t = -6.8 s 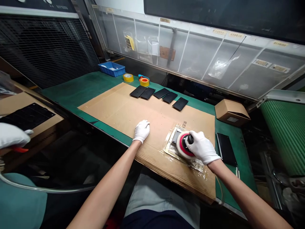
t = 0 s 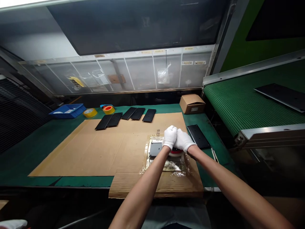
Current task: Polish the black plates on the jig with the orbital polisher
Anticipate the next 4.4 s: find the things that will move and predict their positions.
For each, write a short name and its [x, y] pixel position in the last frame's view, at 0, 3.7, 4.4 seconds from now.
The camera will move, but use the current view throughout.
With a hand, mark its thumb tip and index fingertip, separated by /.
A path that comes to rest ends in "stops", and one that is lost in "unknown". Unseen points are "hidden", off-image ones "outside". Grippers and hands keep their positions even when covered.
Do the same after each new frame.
orbital polisher with red and white pad: [176, 150] [164, 151] [159, 146]
left hand: [174, 129]/[177, 133] [153, 131]/[157, 131] [127, 154]/[129, 151]
right hand: [171, 143]/[173, 135] [155, 142]/[157, 137] [157, 143]/[159, 138]

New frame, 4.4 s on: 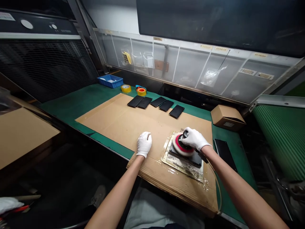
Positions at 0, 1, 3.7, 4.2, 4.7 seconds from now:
orbital polisher with red and white pad: [183, 142] [190, 146] [208, 142] stops
black plate: [225, 154] [225, 154] [172, 168] [182, 189] [186, 189]
slim utility knife: [246, 185] [246, 185] [246, 185] [245, 190] [211, 200]
left hand: [150, 136]/[151, 134] [150, 136]/[152, 135] [179, 175]/[185, 171] [203, 216]/[197, 193] [203, 218]/[189, 176]
right hand: [183, 139]/[184, 135] [189, 142]/[191, 137] [190, 179]/[191, 161] [241, 186]/[244, 185] [213, 213]/[206, 191]

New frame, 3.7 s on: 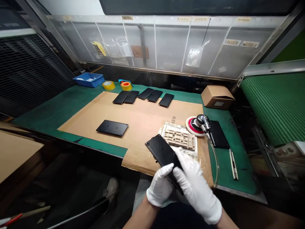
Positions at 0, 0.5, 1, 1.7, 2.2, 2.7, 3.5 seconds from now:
black plate: [165, 158] [176, 176] [180, 174] [178, 174] [175, 157] [178, 136] [178, 139]
slim utility knife: [234, 164] [236, 162] [196, 183] [188, 192] [224, 159] [221, 168] [221, 168]
left hand: [169, 164]/[175, 159] [192, 200]/[188, 178] [193, 201]/[180, 163] [193, 200]/[180, 163] [172, 150]/[177, 148] [186, 157]/[186, 152] [162, 134]/[164, 128]
right hand: [180, 166]/[181, 148] [232, 159]/[236, 158] [203, 193]/[194, 175] [200, 203]/[188, 186] [224, 156]/[229, 151] [182, 146]/[176, 129] [194, 120]/[202, 114]

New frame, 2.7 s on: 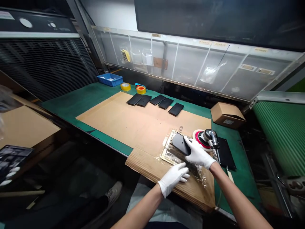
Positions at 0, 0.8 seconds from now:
left hand: [190, 168]/[191, 163] [169, 140]/[171, 135]
right hand: [187, 156]/[183, 138] [202, 132]/[211, 128]

